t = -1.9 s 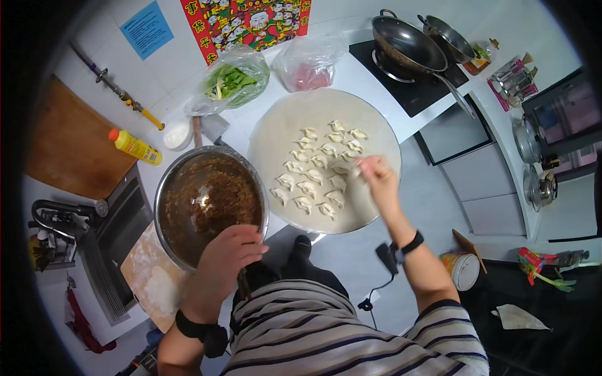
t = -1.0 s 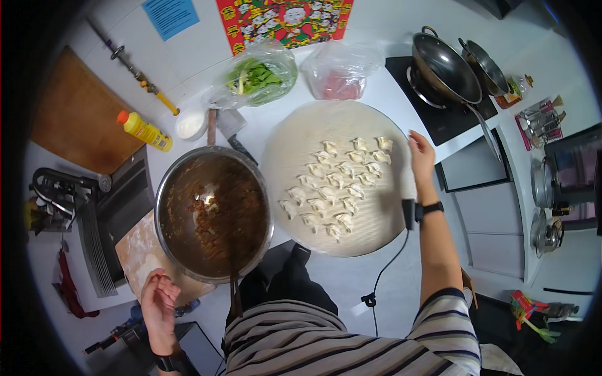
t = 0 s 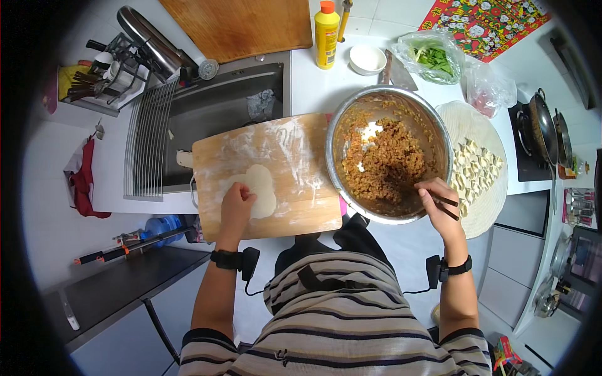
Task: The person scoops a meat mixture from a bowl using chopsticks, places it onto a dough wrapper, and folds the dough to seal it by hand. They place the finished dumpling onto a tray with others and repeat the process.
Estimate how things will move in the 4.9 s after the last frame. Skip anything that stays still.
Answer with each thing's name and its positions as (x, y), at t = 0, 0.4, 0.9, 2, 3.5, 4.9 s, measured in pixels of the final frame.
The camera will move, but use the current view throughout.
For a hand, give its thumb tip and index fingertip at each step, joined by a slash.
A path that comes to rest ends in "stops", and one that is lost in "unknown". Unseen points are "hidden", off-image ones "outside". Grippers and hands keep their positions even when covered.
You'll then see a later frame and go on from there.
dark wooden chopsticks: (435, 198) (432, 200) (447, 181) (441, 205) (458, 217) (425, 229)
round dough wrapper / dumpling: (258, 196) (260, 200) (264, 200) (321, 204) (357, 179) (327, 186)
left hand: (254, 196)/(247, 194) (256, 198)/(249, 195) (253, 196)/(259, 187) (309, 197)/(325, 185) (341, 165)/(360, 160) (309, 174)/(329, 170)
right hand: (422, 190)/(421, 187) (420, 193)/(419, 189) (437, 172)/(433, 173) (437, 196)/(428, 201) (464, 208)/(450, 212) (440, 223)/(426, 225)

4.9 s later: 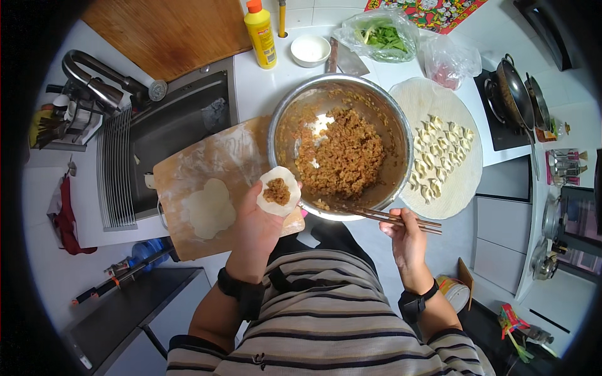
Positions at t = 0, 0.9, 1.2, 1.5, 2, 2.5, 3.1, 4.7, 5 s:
dark wooden chopsticks: (390, 218) (389, 214) (369, 209) (386, 218) (375, 208) (391, 243) (384, 241) hidden hidden
round dough wrapper / dumpling: (277, 191) (275, 184) (264, 195) (265, 195) (293, 180) (301, 172) (340, 176) (339, 207) (332, 208)
left hand: (257, 181)/(278, 173) (251, 172)/(278, 165) (240, 184)/(266, 176) (241, 185)/(268, 177) (264, 170)/(289, 161) (277, 157)/(305, 150) (324, 157)/(357, 147) (353, 216)/(354, 183) (347, 219)/(333, 147)
right hand: (408, 210)/(393, 213) (387, 206)/(379, 207) (357, 200)/(355, 201) (384, 208)/(371, 212) (412, 211)/(391, 209) (403, 266)/(391, 248) (364, 213)/(359, 209) (351, 207)/(362, 196) (346, 212)/(345, 195)

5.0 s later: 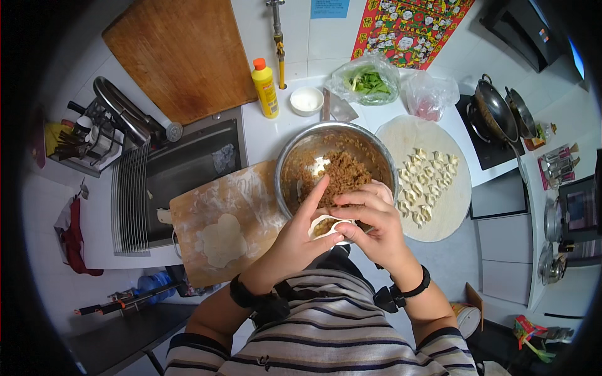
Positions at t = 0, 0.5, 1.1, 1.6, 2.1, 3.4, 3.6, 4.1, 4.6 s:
round dough wrapper / dumpling: (327, 227) (327, 218) (352, 224) (344, 220) (355, 230) (340, 241) (339, 245) (353, 258) (350, 243)
left hand: (340, 235)/(326, 180) (336, 229)/(333, 208) (342, 235)/(343, 208) (330, 227)/(330, 207) (338, 236)/(341, 214) (361, 262)/(361, 234) (358, 257)/(357, 235) (360, 258)/(353, 250) (348, 223)/(352, 235)
right hand: (339, 229)/(337, 215) (336, 230)/(343, 201) (329, 245)/(328, 189) (353, 250)/(350, 222) (330, 259)/(330, 185) (373, 240)/(338, 201) (367, 241)/(333, 203) (368, 249)/(328, 217) (354, 217)/(326, 197)

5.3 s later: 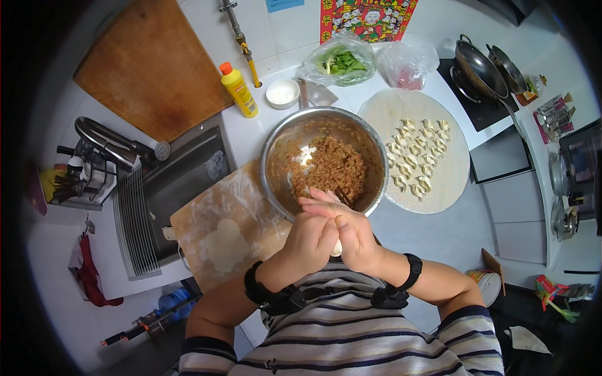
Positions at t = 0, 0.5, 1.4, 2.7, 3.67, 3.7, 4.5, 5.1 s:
dark wooden chopsticks: (344, 200) (344, 200) (344, 200) (348, 212) (340, 170) (340, 171) (337, 200) (338, 198)
round dough wrapper / dumpling: (337, 247) (345, 224) (444, 183) (436, 185) stops
round dough wrapper / dumpling: hidden hidden hidden (235, 245) (241, 233) (244, 233) (255, 228) (260, 230)
left hand: (334, 224)/(338, 230) (335, 215)/(345, 220) (366, 204)/(375, 194) (233, 244)/(226, 242) (223, 235)/(229, 226) (227, 233)/(233, 224) (242, 226)/(256, 216) (246, 226)/(259, 215)
right hand: (340, 217)/(308, 208) (339, 234)/(325, 190) (449, 185)/(447, 182) (355, 207)/(355, 199) (350, 165)/(349, 168) (346, 167)/(346, 170) (345, 194)/(340, 200) (342, 196)/(341, 199)

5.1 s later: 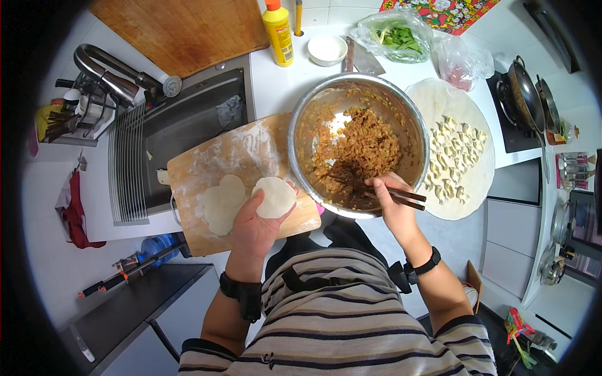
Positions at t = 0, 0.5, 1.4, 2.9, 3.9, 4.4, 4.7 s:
dark wooden chopsticks: (386, 191) (387, 189) (384, 212) (416, 198) (382, 232) (368, 254) (411, 231)
round dough wrapper / dumpling: (274, 197) (274, 196) (342, 164) (281, 177) (315, 213) (314, 213) (302, 224)
left hand: (259, 191)/(275, 179) (257, 190)/(273, 177) (320, 149)/(342, 142) (282, 178)/(283, 161) (299, 203)/(315, 196) (293, 202)/(311, 193) (291, 208)/(310, 205)
right hand: (375, 181)/(371, 183) (391, 175)/(380, 179) (390, 254)/(391, 236) (399, 186)/(390, 192) (395, 241)/(387, 238) (373, 273)/(372, 264) (395, 228)/(393, 221)

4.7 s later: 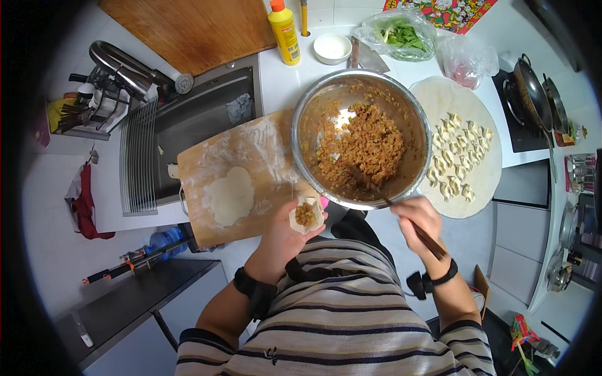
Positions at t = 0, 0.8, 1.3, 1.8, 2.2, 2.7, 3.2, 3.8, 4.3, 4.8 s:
dark wooden chopsticks: (409, 221) (406, 240) (406, 240) (406, 240) (406, 240) (406, 240) hidden hidden hidden hidden
round dough wrapper / dumpling: (305, 215) (363, 174) (359, 168) (357, 179) (357, 187) (347, 193) (363, 190) (365, 207) (383, 231) (373, 238)
left hand: (294, 200)/(313, 198) (361, 176)/(374, 151) (358, 170)/(371, 149) (352, 167)/(368, 156) (364, 197)/(371, 163) (363, 201)/(344, 129) (355, 197)/(361, 171) (383, 229)/(394, 204) (383, 221)/(381, 215) (378, 206)/(389, 201)
right hand: (396, 219)/(394, 213) (378, 201)/(379, 195) (364, 200)/(372, 193) (367, 184)/(375, 181) (366, 181)/(378, 175) (367, 192)/(368, 181) (358, 235)/(377, 121) (393, 212)/(348, 165) (403, 218)/(346, 159) (388, 208)/(351, 176)

